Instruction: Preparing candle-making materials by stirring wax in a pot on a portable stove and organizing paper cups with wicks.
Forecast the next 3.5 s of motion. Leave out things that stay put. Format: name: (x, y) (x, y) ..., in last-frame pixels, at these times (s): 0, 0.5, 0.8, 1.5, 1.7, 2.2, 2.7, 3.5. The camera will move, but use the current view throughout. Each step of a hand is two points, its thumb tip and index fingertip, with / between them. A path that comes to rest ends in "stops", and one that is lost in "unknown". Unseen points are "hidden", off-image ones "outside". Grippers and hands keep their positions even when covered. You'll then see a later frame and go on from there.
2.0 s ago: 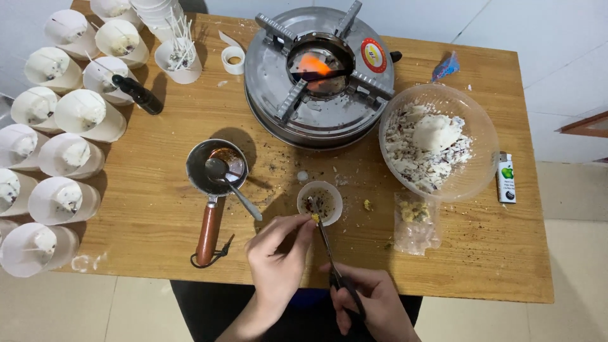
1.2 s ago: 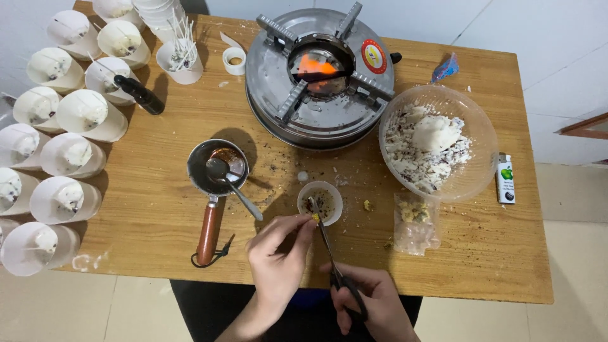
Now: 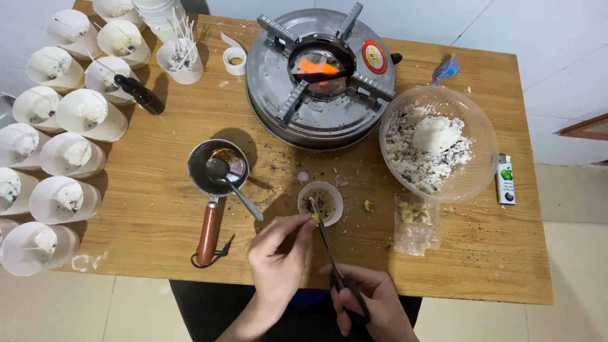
black-handled scissors: (333, 263) (331, 264) (334, 263) (334, 263) (331, 264) (332, 263) (331, 264) (508, 264)
small yellow dried flower: (315, 219) (315, 219) (315, 218) (314, 218) (314, 218) (314, 217) (315, 218) (373, 247)
left hand: (311, 228)/(310, 217) (311, 228)/(310, 217) (311, 228)/(310, 218) (310, 228)/(310, 217) (310, 228)/(310, 218) (310, 227)/(310, 218) (310, 228)/(310, 218) (363, 260)/(370, 251)
right hand: (343, 290)/(323, 271) (338, 293)/(323, 272) (343, 291)/(324, 272) (344, 290)/(324, 269) (337, 293)/(323, 270) (336, 296)/(324, 271) (337, 297)/(323, 271) (496, 290)/(509, 285)

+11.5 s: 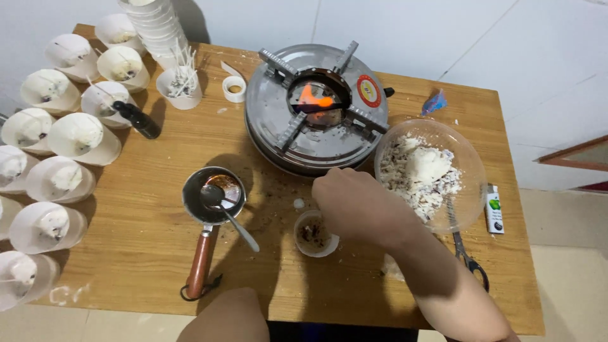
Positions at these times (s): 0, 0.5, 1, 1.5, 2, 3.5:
white paper cup with wax and petals: (315, 235) (318, 230) (326, 246) (320, 265) (4, 44) (74, 16)
right hand: (335, 205)/(341, 219) (333, 194)/(342, 211) (343, 233)/(363, 227) (368, 235)/(367, 224) (380, 239)/(355, 171) (366, 216)/(338, 181)

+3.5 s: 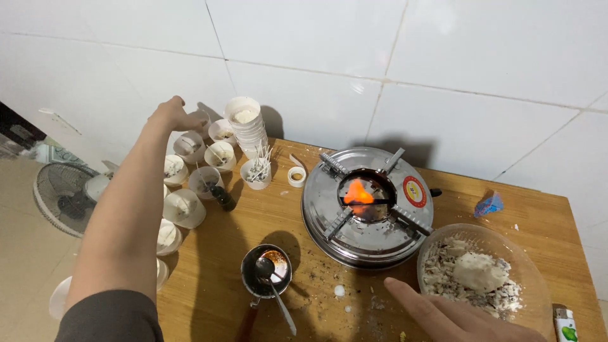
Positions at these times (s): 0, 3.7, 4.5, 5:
metal spoon: (275, 293) (275, 293) (425, 293) (557, 280)
small steel pot with wooden handle: (266, 274) (266, 274) (286, 275) outside
left hand: (202, 124)/(182, 107) outside outside/(254, 322) (375, 340)/outside
right hand: (420, 334)/(390, 288) (331, 313)/(303, 292) (453, 325)/(453, 320) outside/(596, 284)

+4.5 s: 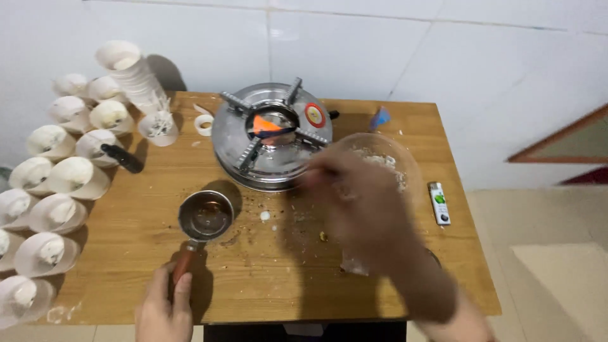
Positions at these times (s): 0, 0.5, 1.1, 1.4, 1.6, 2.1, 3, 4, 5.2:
metal spoon: (302, 181) (411, 160) (395, 178) (388, 181) (390, 184) (397, 180) (394, 177) (387, 186) (388, 190)
small steel pot with wooden handle: (205, 219) (337, 240) (332, 265) (333, 260) (334, 257) (334, 244) stops
left hand: (187, 281)/(181, 266) (280, 236)/(280, 240) (291, 252)/(287, 253) (291, 249)/(289, 251) (292, 246)/(288, 249) (283, 237)/(291, 243) stops
right hand: (303, 179)/(306, 179) (435, 154)/(425, 154) (410, 171)/(402, 176) (408, 175)/(398, 178) (410, 177)/(400, 181) (423, 171)/(414, 174) (421, 175)/(412, 173) (405, 182)/(394, 184) (408, 180)/(396, 185)

